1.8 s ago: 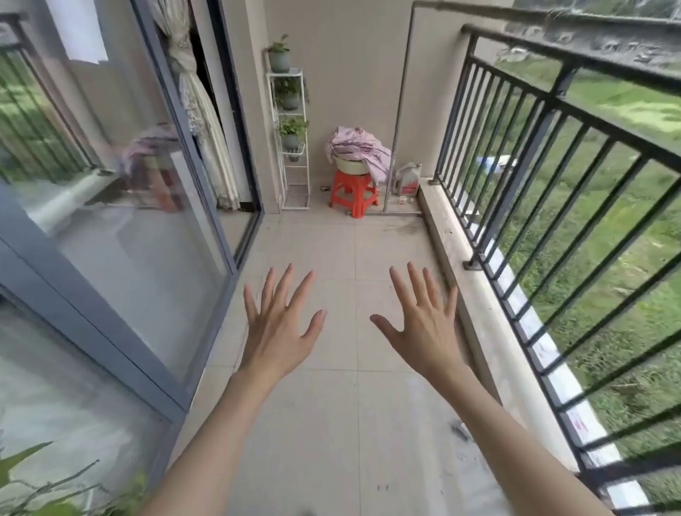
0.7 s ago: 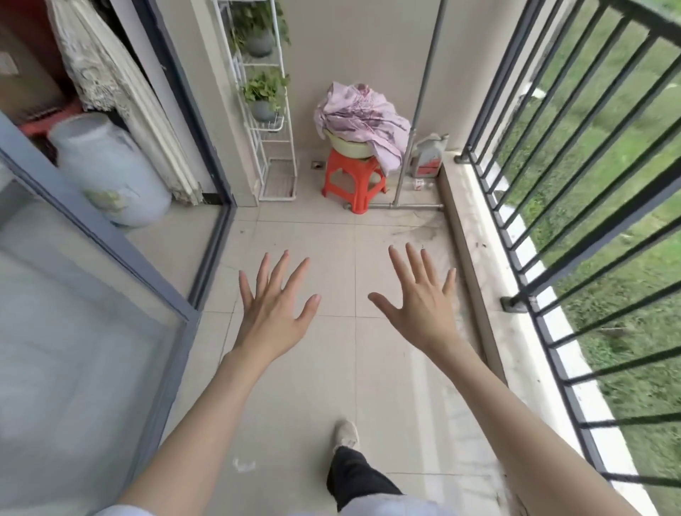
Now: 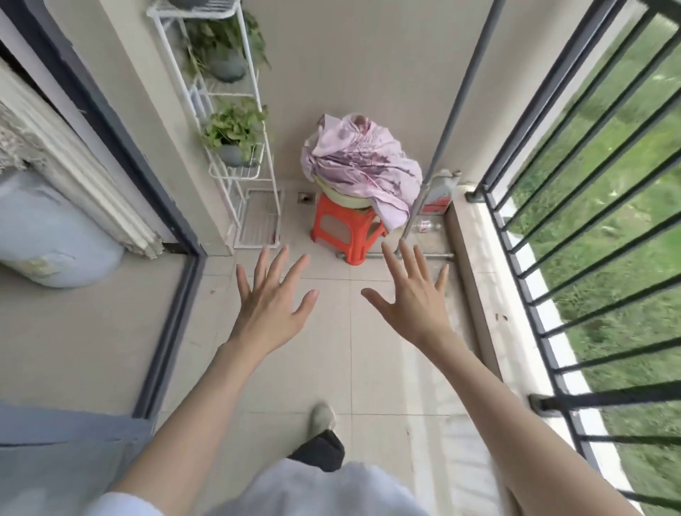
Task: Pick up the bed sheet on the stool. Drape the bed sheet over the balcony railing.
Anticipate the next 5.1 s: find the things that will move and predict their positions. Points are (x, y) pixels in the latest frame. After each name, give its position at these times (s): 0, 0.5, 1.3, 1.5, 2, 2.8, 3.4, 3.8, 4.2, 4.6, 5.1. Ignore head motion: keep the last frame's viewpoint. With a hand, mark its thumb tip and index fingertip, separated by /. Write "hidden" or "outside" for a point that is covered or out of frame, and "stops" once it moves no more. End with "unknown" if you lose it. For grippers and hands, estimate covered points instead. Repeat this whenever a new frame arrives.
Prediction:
pink patterned bed sheet: (362, 164) (362, 164) (362, 164) (362, 164) (361, 154) (363, 148) (381, 71) outside outside outside outside
left hand: (314, 288)/(304, 251) (331, 155)/(326, 138) (335, 123)/(336, 113) (332, 133)/(329, 121) (349, 140)/(342, 142) (372, 128)/(363, 136) outside outside outside outside outside
right hand: (364, 287)/(386, 238) (364, 159)/(380, 131) (360, 128)/(374, 120) (360, 142)/(377, 145) (378, 160)/(362, 176) (390, 144)/(373, 148) outside/(419, 10) outside outside outside outside

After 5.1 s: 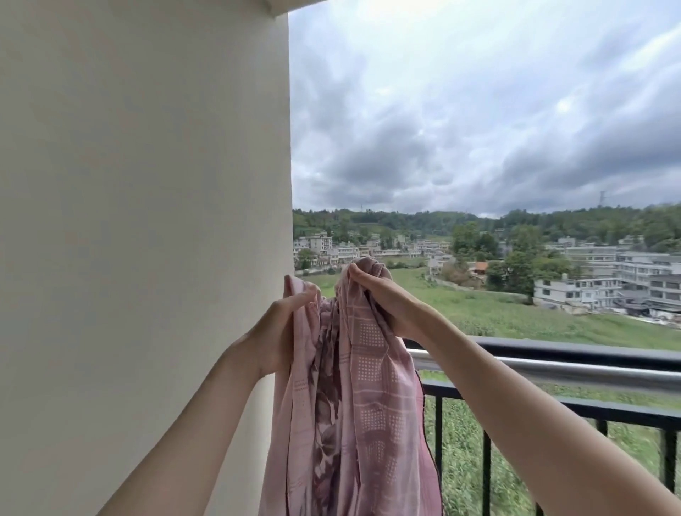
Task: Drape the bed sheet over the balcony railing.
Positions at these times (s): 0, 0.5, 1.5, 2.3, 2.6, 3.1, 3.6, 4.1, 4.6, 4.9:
pink patterned bed sheet: (346, 399) (402, 363) (405, 435) (444, 445) (432, 468) (457, 503) outside outside outside outside
left hand: (326, 288)/(346, 311) (402, 245)/(405, 241) (342, 379)/(347, 343) (391, 334)/(406, 340) (391, 356)/(380, 329) (467, 511)/(417, 458) outside outside outside (496, 478)/(423, 429)
right hand: (346, 264)/(354, 282) (440, 224)/(431, 249) (346, 356)/(344, 332) (408, 355)/(407, 331) (425, 375)/(429, 336) (520, 506)/(492, 475) outside/(466, 512) outside outside (622, 475)/(558, 454)

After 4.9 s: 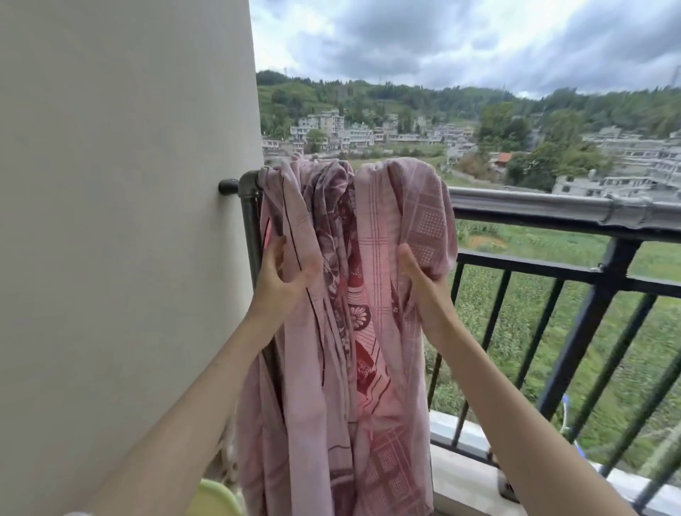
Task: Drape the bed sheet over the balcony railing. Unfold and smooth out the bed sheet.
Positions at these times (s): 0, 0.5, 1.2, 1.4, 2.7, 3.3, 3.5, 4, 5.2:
pink patterned bed sheet: (346, 330) (334, 282) (525, 298) (543, 309) (461, 258) (428, 253) (444, 257) (437, 281) (473, 281)
left hand: (322, 258)/(288, 231) (337, 204)/(326, 201) (528, 209)/(530, 210) (506, 219)/(503, 210) (328, 174)/(333, 184) (240, 171)/(229, 168) (328, 167)/(331, 168) (369, 174)/(367, 190) (514, 186)/(494, 202)
right hand: (396, 247)/(385, 250) (356, 188)/(347, 211) (557, 202)/(553, 201) (586, 210)/(591, 222) (345, 179)/(338, 176) (323, 175)/(331, 179) (350, 181)/(357, 181) (493, 185)/(507, 188) (600, 180)/(596, 186)

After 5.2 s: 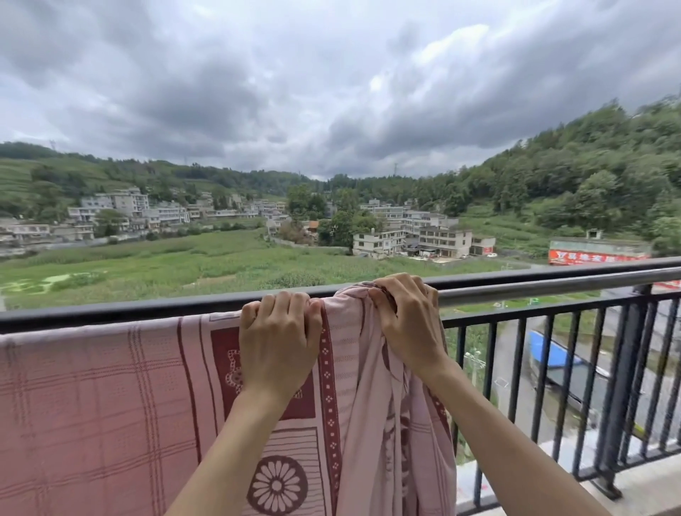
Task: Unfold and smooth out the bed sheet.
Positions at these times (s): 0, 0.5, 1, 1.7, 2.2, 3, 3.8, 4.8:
pink patterned bed sheet: (298, 410) (308, 423) (309, 426) (313, 418) (337, 418) (377, 422) (463, 409) (541, 388)
left hand: (310, 303)/(299, 316) (307, 303)/(298, 314) (307, 303)/(296, 314) (308, 305)/(295, 315) (309, 306)/(294, 302) (371, 309)/(357, 306) (460, 297)/(429, 280) (560, 298)/(516, 273)
right hand: (371, 287)/(370, 288) (395, 298)/(422, 308) (355, 325)/(357, 333) (365, 310)/(360, 323) (416, 275)/(414, 266) (488, 309)/(476, 315) (526, 288)/(477, 305) (620, 279)/(573, 291)

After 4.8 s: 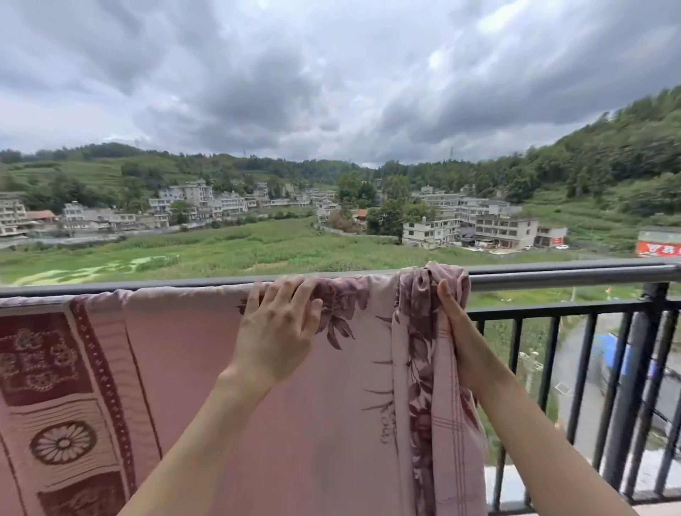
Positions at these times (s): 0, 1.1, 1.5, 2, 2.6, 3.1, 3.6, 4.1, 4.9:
pink patterned bed sheet: (287, 399) (387, 396) (418, 391) (450, 391) (527, 373) (517, 365) (616, 369) (663, 365) outside
left hand: (315, 301)/(313, 271) (347, 304)/(322, 279) (357, 294)/(334, 282) (450, 293)/(425, 275) (455, 283)/(418, 282) (631, 283)/(593, 261) (634, 277)/(580, 261) (621, 277)/(560, 264) outside/(659, 257)
right hand: (438, 282)/(396, 294) (544, 257)/(518, 251) (606, 263)/(570, 267) (579, 281)/(536, 296) outside/(659, 273) (661, 274)/(626, 294) outside/(666, 238) outside outside

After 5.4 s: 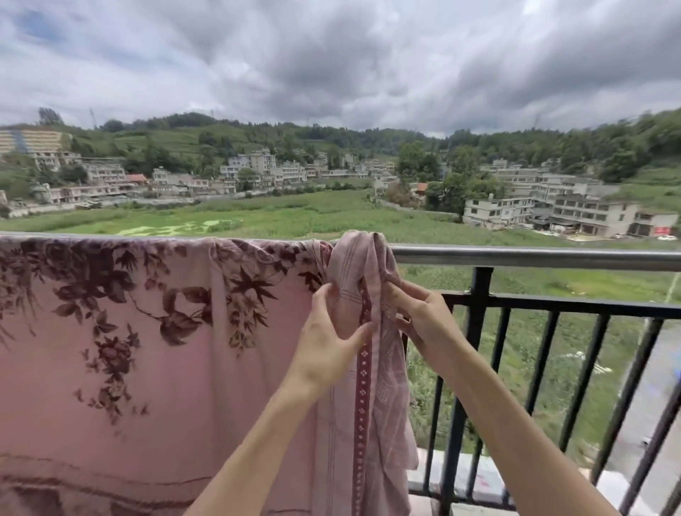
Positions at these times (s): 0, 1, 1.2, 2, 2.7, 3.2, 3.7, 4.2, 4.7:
pink patterned bed sheet: (191, 372) (295, 341) (378, 352) (636, 352) outside outside outside outside outside
left hand: (377, 318)/(340, 279) (420, 262)/(410, 239) (481, 264)/(464, 235) outside/(657, 248) outside outside outside outside outside
right hand: (380, 286)/(369, 277) (510, 229)/(498, 232) (583, 225)/(576, 231) outside outside outside outside outside outside

